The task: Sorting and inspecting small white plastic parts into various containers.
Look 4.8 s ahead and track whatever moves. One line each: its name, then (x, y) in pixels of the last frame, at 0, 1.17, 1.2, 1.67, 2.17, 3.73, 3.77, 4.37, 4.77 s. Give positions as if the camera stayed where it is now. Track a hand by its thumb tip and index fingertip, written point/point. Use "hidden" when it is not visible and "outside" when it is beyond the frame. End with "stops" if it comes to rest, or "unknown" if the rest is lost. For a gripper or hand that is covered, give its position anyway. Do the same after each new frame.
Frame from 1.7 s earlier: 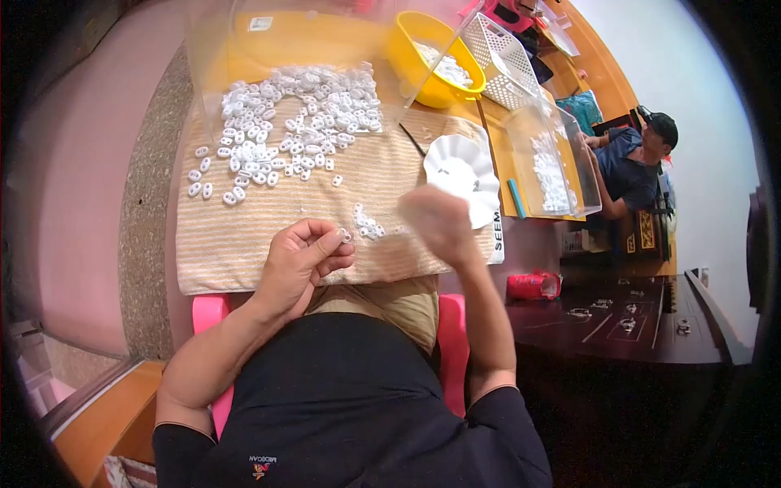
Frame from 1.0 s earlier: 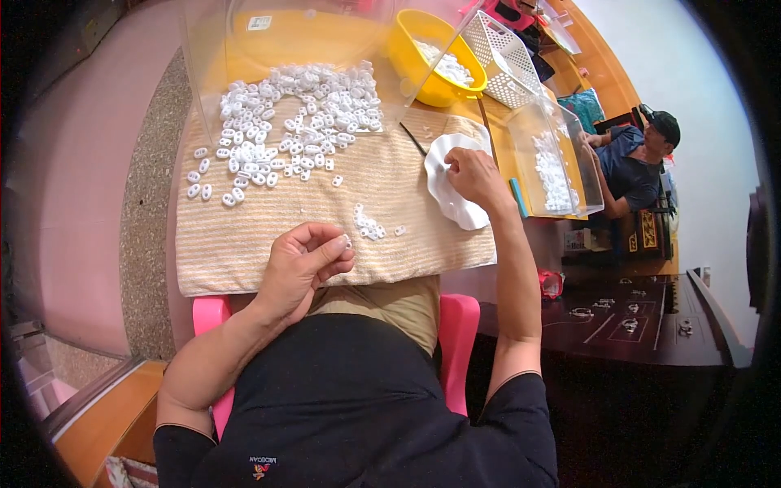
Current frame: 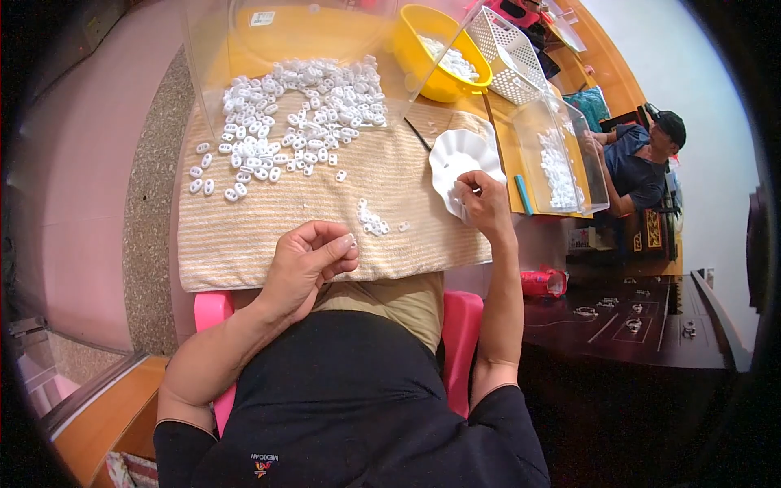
left hand: (345, 239)/(347, 234) (356, 248)/(367, 252) (355, 248)/(367, 252) (358, 248)/(367, 253) (358, 251)/(361, 252) (358, 253)/(366, 254) (359, 253)/(366, 253) (355, 250)/(362, 243) (351, 249)/(357, 238)
right hand: (459, 184)/(460, 182) (374, 253)/(371, 246) (374, 253)/(370, 244) (371, 253)/(368, 248) (368, 251)/(367, 249) (369, 257)/(364, 246) (368, 257)/(364, 246) (376, 247)/(373, 244) (373, 246)/(370, 245)

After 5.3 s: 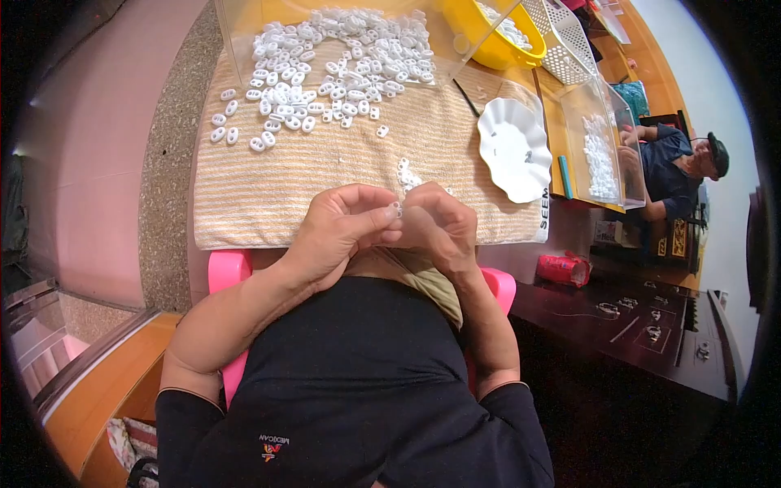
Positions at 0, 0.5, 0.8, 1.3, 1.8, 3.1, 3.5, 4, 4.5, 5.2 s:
white oval two-hole plastic housing: hidden hidden hidden hidden hidden hidden hidden (431, 126) (417, 168) (407, 194)
right hand: (411, 210)/(407, 211) (410, 210)/(407, 211) (407, 211)/(406, 212) (405, 210)/(402, 215) (401, 207)/(396, 217) (407, 105)/(408, 97) (417, 118)/(417, 102) (429, 136)/(429, 118) (418, 179)/(413, 157) (408, 205)/(402, 180)

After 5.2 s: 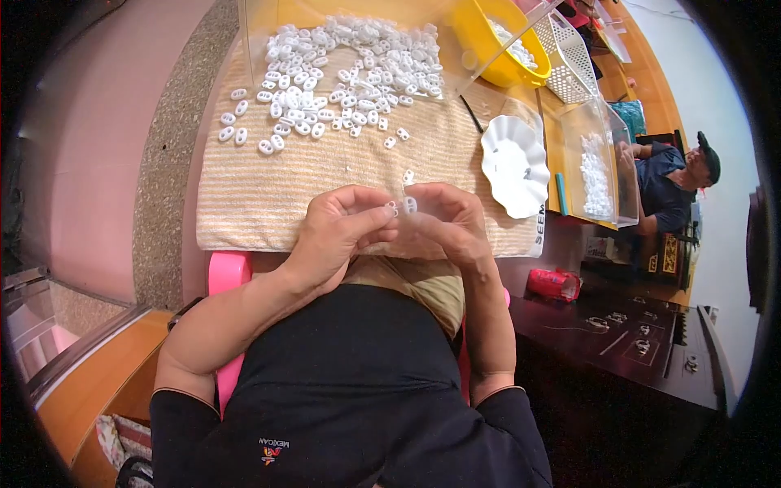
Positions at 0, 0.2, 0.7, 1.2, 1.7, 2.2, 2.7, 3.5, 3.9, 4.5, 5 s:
white oval two-hole plastic housing: (410, 205) (410, 204) (407, 207) (403, 211) (405, 213) (407, 215) (412, 222) (408, 229) (413, 223) hidden hidden
right hand: (411, 216)/(406, 191) (411, 217)/(406, 191) (408, 219)/(403, 195) (407, 222)/(400, 199) (408, 224)/(401, 200) (410, 227)/(403, 202) (413, 235)/(406, 209) (406, 245)/(400, 220) (416, 230)/(421, 220) (549, 73)/(550, 68) (506, 163)/(508, 154)

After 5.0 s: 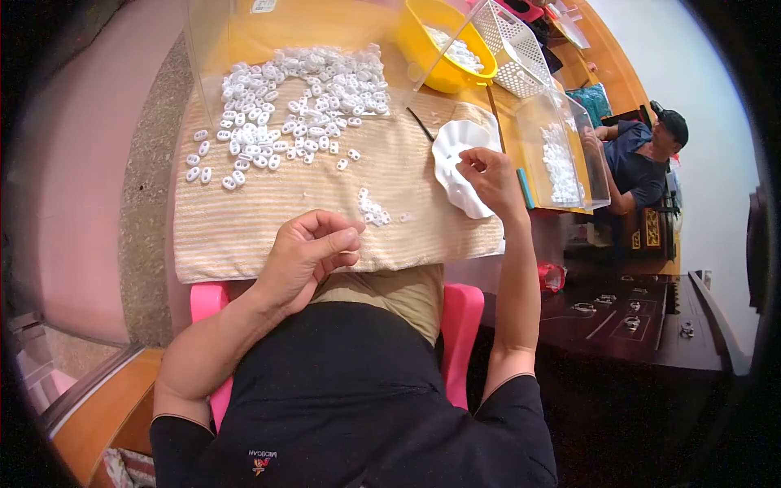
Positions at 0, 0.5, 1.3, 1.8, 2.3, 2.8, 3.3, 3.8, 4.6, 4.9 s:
small white plastic insert: (405, 217) hidden hidden (366, 251) (367, 243) (365, 240) (362, 237) stops
left hand: (350, 233)/(349, 228) (350, 231)/(348, 226) (358, 240)/(362, 238) (358, 243)/(360, 240) (358, 242)/(362, 239) (357, 243)/(360, 238) (355, 239)/(360, 229) stops
right hand: (461, 166)/(463, 158) (420, 221)/(410, 212) (366, 258)/(370, 247) (417, 211)/(420, 202) (459, 169)/(460, 161) (458, 180)/(457, 173) (385, 228)/(383, 223) (376, 235)/(372, 231) (371, 236)/(369, 235) (370, 237)/(368, 236)

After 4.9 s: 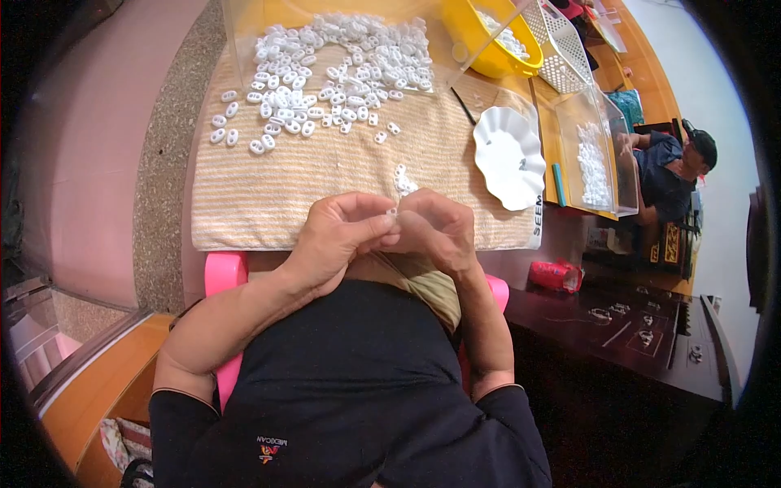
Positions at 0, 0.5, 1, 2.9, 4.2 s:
white oval two-hole plastic housing: hidden hidden hidden (422, 159) (410, 200)
right hand: (405, 216)/(402, 215) (405, 216)/(402, 221) (405, 215)/(401, 221) (423, 166)/(417, 149) (411, 207)/(405, 186)

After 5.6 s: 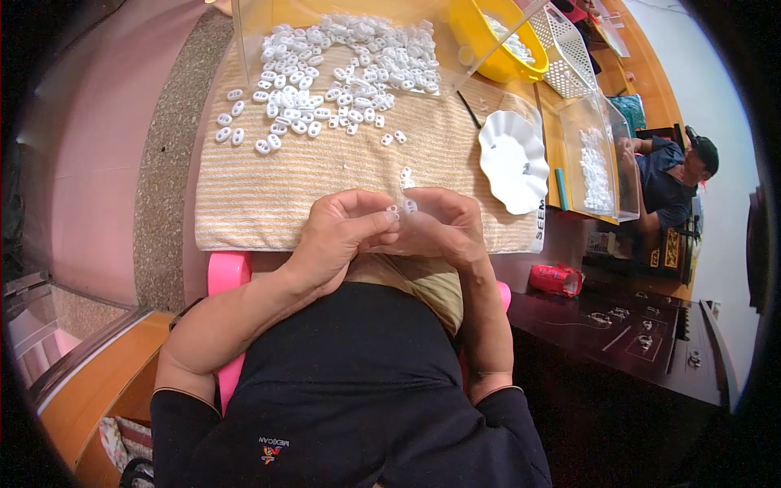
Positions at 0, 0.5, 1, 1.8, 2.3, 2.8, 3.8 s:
white oval two-hole plastic housing: (410, 206) (406, 211) (404, 213) (404, 217) (405, 217) (406, 219) (411, 225)
right hand: (413, 217)/(406, 195) (410, 221)/(404, 199) (406, 224)/(398, 202) (406, 227)/(400, 205) (407, 227)/(400, 206) (408, 228)/(402, 208) (413, 237)/(407, 211)

